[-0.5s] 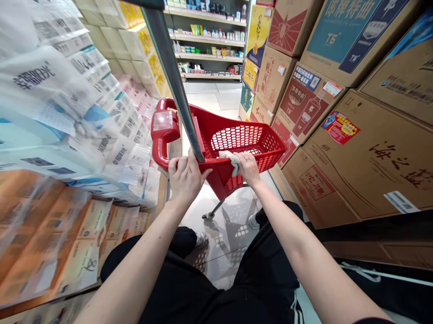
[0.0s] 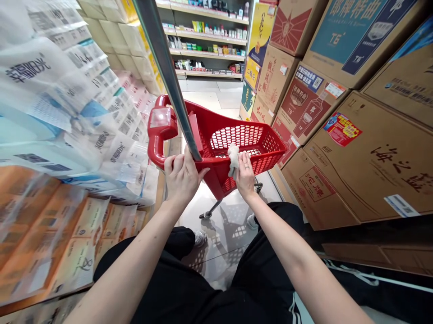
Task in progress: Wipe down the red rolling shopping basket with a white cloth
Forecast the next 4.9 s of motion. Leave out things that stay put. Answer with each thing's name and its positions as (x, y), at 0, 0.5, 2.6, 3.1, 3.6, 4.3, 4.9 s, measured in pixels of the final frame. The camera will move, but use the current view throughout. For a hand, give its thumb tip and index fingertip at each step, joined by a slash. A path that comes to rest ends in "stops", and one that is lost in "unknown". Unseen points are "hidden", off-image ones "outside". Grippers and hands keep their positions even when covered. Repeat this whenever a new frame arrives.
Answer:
red rolling shopping basket: (222, 148) (220, 148) (218, 146) (219, 145) (218, 146) (214, 146) (212, 147)
white cloth: (233, 159) (238, 166) hidden (227, 191) (228, 188) (220, 163) (189, 165)
left hand: (209, 172)/(190, 148) (207, 171)/(189, 147) (205, 170)/(190, 146) (208, 170)/(195, 145) (209, 172)/(195, 147) (199, 171)/(192, 147) (182, 167)/(182, 148)
right hand: (237, 169)/(238, 155) (239, 177)/(236, 168) unknown

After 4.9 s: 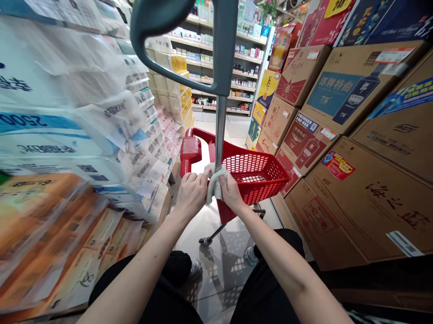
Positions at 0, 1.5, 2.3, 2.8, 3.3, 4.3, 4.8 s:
red rolling shopping basket: (234, 171) (235, 171) (238, 168) (237, 168) (236, 169) (229, 169) (226, 164)
white cloth: (215, 184) (225, 189) (234, 185) (232, 187) (241, 195) (237, 201) (236, 206)
left hand: (209, 185)/(211, 170) (195, 177)/(199, 185) (204, 183)/(207, 188) (205, 184)/(208, 189) (212, 184)/(208, 191) (218, 185)/(213, 192) (228, 187)/(223, 193)
right hand: (222, 175)/(217, 170) (227, 190)/(227, 183) (233, 191)/(237, 181) (234, 191)/(239, 179) (237, 199)/(244, 192) (232, 206)/(238, 199) (235, 204)/(239, 200)

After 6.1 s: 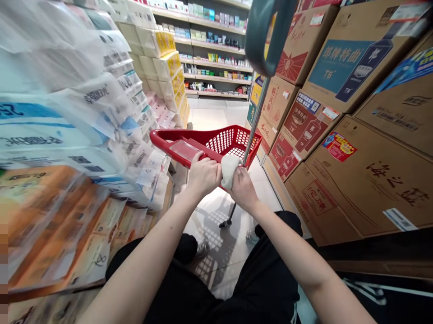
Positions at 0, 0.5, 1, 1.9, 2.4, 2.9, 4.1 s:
red rolling shopping basket: (213, 149) (214, 154) (213, 150) (222, 150) (222, 149) stops
white cloth: (229, 170) (228, 170) (229, 168) (247, 157) (241, 158) (247, 156) (239, 153)
left hand: (221, 167)/(219, 174) (200, 155)/(203, 147) (190, 148)/(196, 143) (214, 155)/(213, 149) (214, 154)/(213, 147) (216, 155)/(215, 148) (210, 157)/(201, 166)
right hand: (225, 184)/(228, 172) (231, 178)/(224, 173) (238, 165)/(231, 175) (243, 164)/(246, 162) (240, 163)/(244, 162) (241, 156)/(244, 161) (227, 155)/(226, 149)

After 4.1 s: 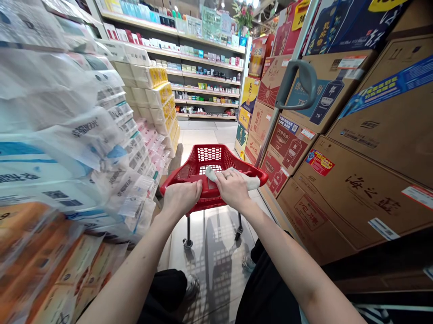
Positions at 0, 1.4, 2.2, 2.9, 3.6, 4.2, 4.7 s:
red rolling shopping basket: (211, 174) (214, 173) (217, 172) (218, 173) stops
white cloth: (230, 178) (224, 186) (238, 173) (235, 172) (241, 185) (242, 182) (236, 187)
right hand: (219, 181)/(217, 175) (227, 194)/(219, 182) (243, 173)/(239, 170) (237, 172)/(237, 169) (226, 173)/(226, 178) (224, 183)/(226, 173) (236, 195)/(232, 181)

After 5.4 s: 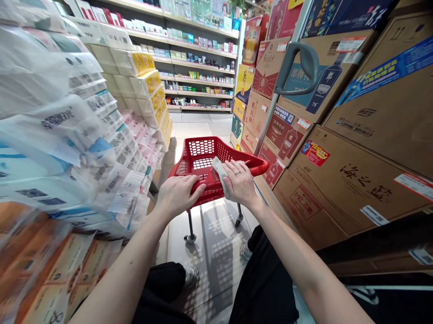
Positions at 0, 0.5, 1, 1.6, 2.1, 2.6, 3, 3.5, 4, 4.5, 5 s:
white cloth: (223, 176) (219, 178) (220, 181) (220, 186) (218, 186) (231, 181) (227, 188) (237, 181) (238, 184) (236, 186) (225, 189)
left hand: (202, 186)/(197, 185) (197, 184)/(196, 184) (200, 185)/(198, 185) (202, 185)/(199, 187) (202, 185)/(198, 187) (200, 182)/(194, 188) (198, 179)/(189, 188) (198, 181)/(190, 190) (193, 182)/(186, 190) (200, 180)/(194, 190) (197, 182)/(193, 192)
right hand: (225, 179)/(222, 166) (217, 187)/(215, 177) (218, 186)/(220, 181) (210, 174)/(212, 170) (207, 176)/(207, 170) (221, 158)/(225, 167) (219, 171)/(222, 164) (230, 158)/(232, 166) (239, 168)/(237, 165) (235, 161)/(240, 166) (216, 163)/(219, 172)

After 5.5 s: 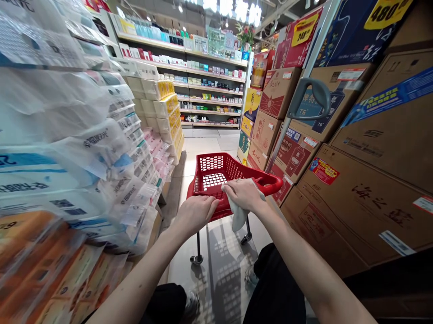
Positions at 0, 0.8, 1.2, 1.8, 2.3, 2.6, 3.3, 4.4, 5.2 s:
red rolling shopping basket: (221, 183) (222, 183) (223, 184) (220, 187) (217, 188) (216, 185) (214, 188) (213, 192) (213, 192)
white cloth: (238, 208) (244, 208) (235, 207) (228, 212) (223, 212) (227, 211) (205, 212) (205, 235) (216, 233)
left hand: (215, 202)/(210, 209) (217, 200)/(210, 212) (214, 198)/(208, 209) (209, 201)/(203, 213) (202, 203)/(202, 197) (226, 211)/(224, 193) (200, 221)/(201, 205) (210, 215)/(202, 228) (217, 208)/(210, 226)
right hand: (227, 187)/(226, 188) (230, 183)/(234, 190) (226, 191)/(227, 192) (220, 190)/(221, 195) (234, 177)/(223, 172) (245, 172)/(228, 169) (226, 182)/(228, 195) (238, 182)/(239, 194) (241, 183)/(242, 192)

